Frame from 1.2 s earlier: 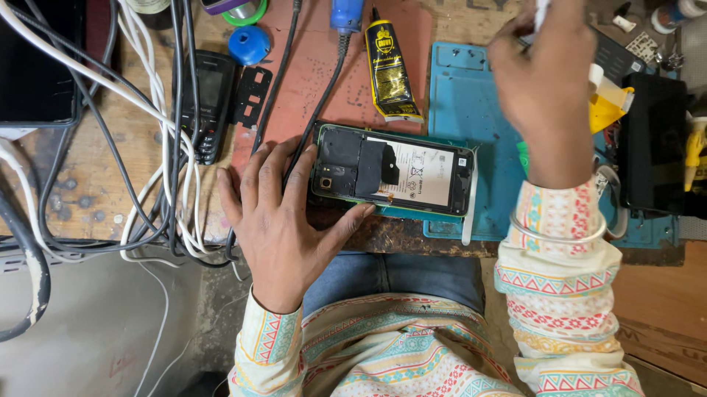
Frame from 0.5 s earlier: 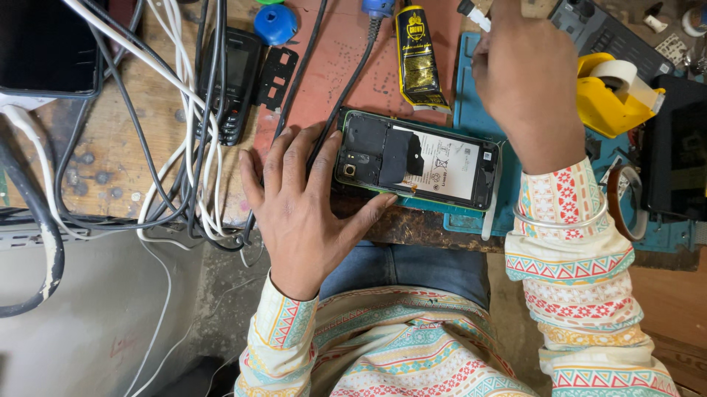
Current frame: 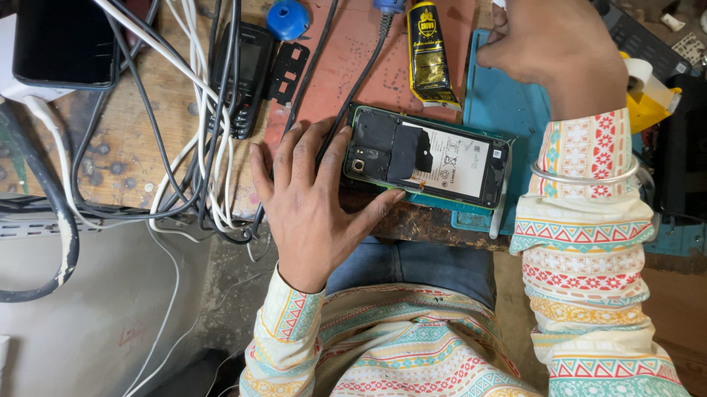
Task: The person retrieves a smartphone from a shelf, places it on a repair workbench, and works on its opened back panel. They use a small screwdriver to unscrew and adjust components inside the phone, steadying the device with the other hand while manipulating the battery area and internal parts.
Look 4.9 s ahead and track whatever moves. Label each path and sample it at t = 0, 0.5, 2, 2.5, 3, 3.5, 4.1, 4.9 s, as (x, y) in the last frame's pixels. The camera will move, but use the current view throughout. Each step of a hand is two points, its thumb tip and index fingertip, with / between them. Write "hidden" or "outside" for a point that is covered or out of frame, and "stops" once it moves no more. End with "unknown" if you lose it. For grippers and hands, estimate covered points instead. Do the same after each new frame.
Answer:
small white screwdriver with black cap: (499, 3) outside (444, 59) (375, 133) (391, 128) (473, 90) (407, 139) (391, 148)
left hand: (399, 193)/(342, 130) (397, 192)/(342, 130) (399, 191)/(342, 127) (398, 188)/(335, 129) (396, 187)/(335, 135) (386, 194)/(337, 158) (389, 198)/(340, 157) (380, 189)/(341, 151)
right hand: (493, 53)/(506, 17) (491, 52)/(502, 10) (416, 93)/(442, 65) (372, 142)/(369, 122) (374, 140)/(388, 123) (418, 99)/(448, 81) (369, 145)/(391, 125) (365, 147)/(381, 127)

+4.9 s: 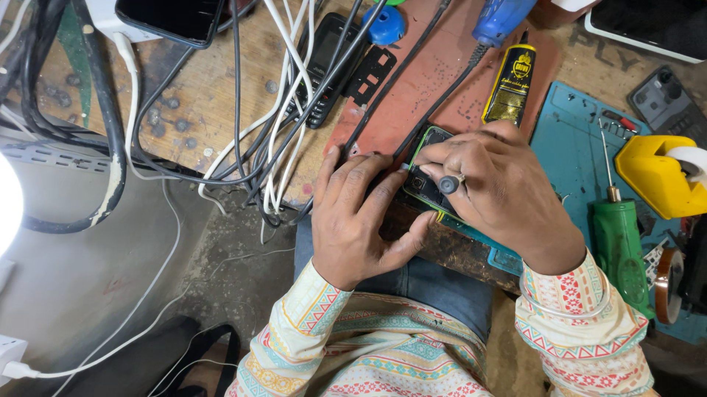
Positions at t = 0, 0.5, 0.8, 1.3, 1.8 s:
small white screwdriver with black cap: (454, 181) (479, 136) (452, 155) (529, 118) (481, 132)
left hand: (428, 216)/(403, 171) (439, 229)/(417, 165) (438, 233)/(411, 170) (441, 230)/(415, 168) (439, 224)/(404, 159)
right hand: (424, 172)/(455, 161) (485, 140)/(487, 123) (464, 151)/(459, 124) (488, 137)/(599, 79) (455, 155)/(535, 98)

